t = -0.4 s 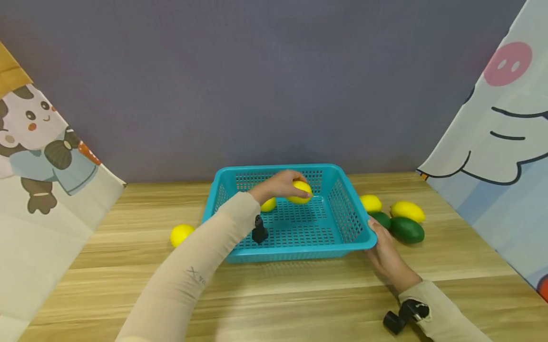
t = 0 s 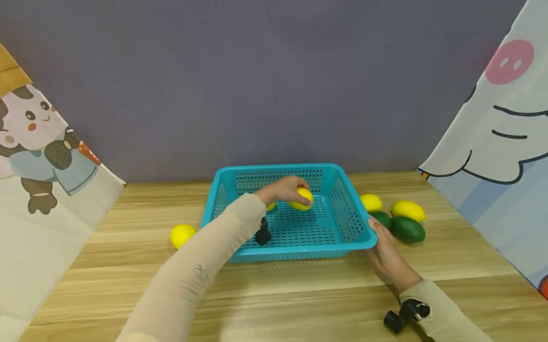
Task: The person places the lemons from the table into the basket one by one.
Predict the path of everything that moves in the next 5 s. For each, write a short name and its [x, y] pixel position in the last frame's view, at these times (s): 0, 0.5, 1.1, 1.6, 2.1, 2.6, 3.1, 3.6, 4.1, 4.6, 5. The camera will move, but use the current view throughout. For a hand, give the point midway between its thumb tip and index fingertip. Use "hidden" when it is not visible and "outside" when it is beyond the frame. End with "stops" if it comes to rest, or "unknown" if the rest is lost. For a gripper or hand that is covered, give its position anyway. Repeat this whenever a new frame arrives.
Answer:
yellow lemon: [301, 199] [299, 209] [298, 211] stops
left hand: [314, 199] [312, 208] [312, 212] [310, 214] [309, 211] [310, 203] [310, 188] [306, 175] [293, 167] [273, 164] [250, 167]

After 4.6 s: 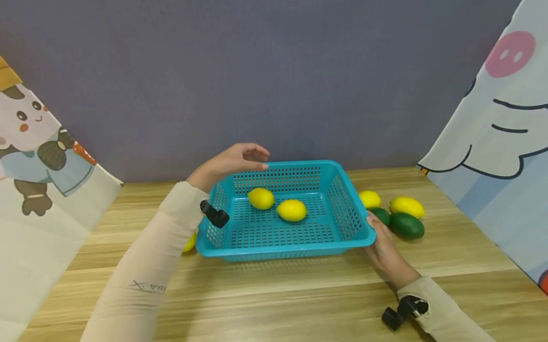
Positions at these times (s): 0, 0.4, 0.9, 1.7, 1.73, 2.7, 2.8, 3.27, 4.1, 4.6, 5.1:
left hand: [269, 162] [246, 165] [215, 177] [191, 202] [191, 204] [187, 228] [187, 230] [190, 234] stops

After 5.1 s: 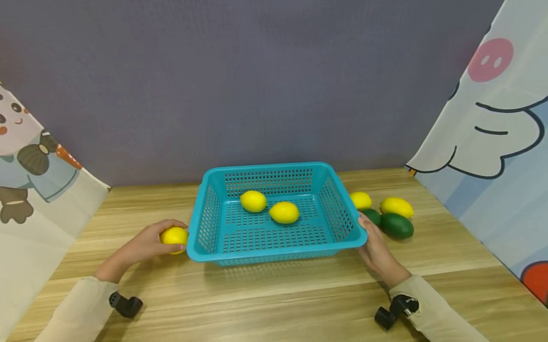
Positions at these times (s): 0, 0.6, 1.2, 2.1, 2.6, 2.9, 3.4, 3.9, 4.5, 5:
yellow lemon: [174, 240] [166, 234] [163, 216] [183, 198] [198, 198] [210, 198] [225, 201] [231, 209] [240, 218] [243, 225]
left hand: [185, 238] [177, 230] [173, 212] [195, 195] [209, 195] [220, 196] [237, 200] [242, 208] [252, 219] [255, 229]

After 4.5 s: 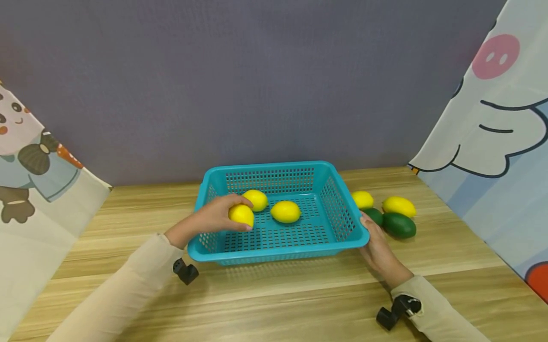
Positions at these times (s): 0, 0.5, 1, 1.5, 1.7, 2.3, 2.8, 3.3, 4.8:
yellow lemon: [241, 218] [244, 225] [242, 233] [241, 238] [240, 240] [238, 241] [228, 238] stops
left hand: [253, 219] [256, 228] [253, 238] [249, 245] [247, 246] [244, 248] [246, 244] [241, 231] [198, 186]

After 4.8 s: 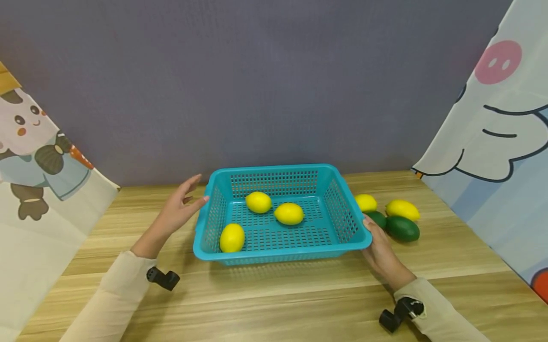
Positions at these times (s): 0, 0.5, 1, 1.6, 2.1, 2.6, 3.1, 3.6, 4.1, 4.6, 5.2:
left hand: [204, 186] [204, 192] [214, 202] [219, 208] stops
right hand: [362, 218] [362, 218] [361, 218] [362, 218] [362, 218] [365, 217] [379, 209] [394, 211] [400, 223] stops

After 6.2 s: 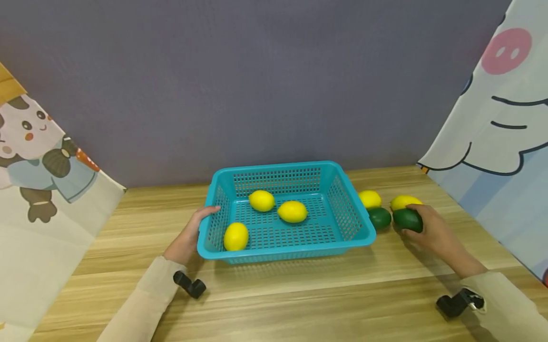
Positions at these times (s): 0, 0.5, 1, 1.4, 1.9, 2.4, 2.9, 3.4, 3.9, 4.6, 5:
dark green lemon: [408, 220] [409, 212] [406, 207] [401, 201] [393, 196] [387, 192] [382, 189] [371, 189] [360, 193] [344, 201] [336, 207]
right hand: [413, 220] [413, 213] [408, 207] [403, 201] [393, 195] [389, 192] [383, 188] [372, 188] [361, 192] [345, 201] [334, 208]

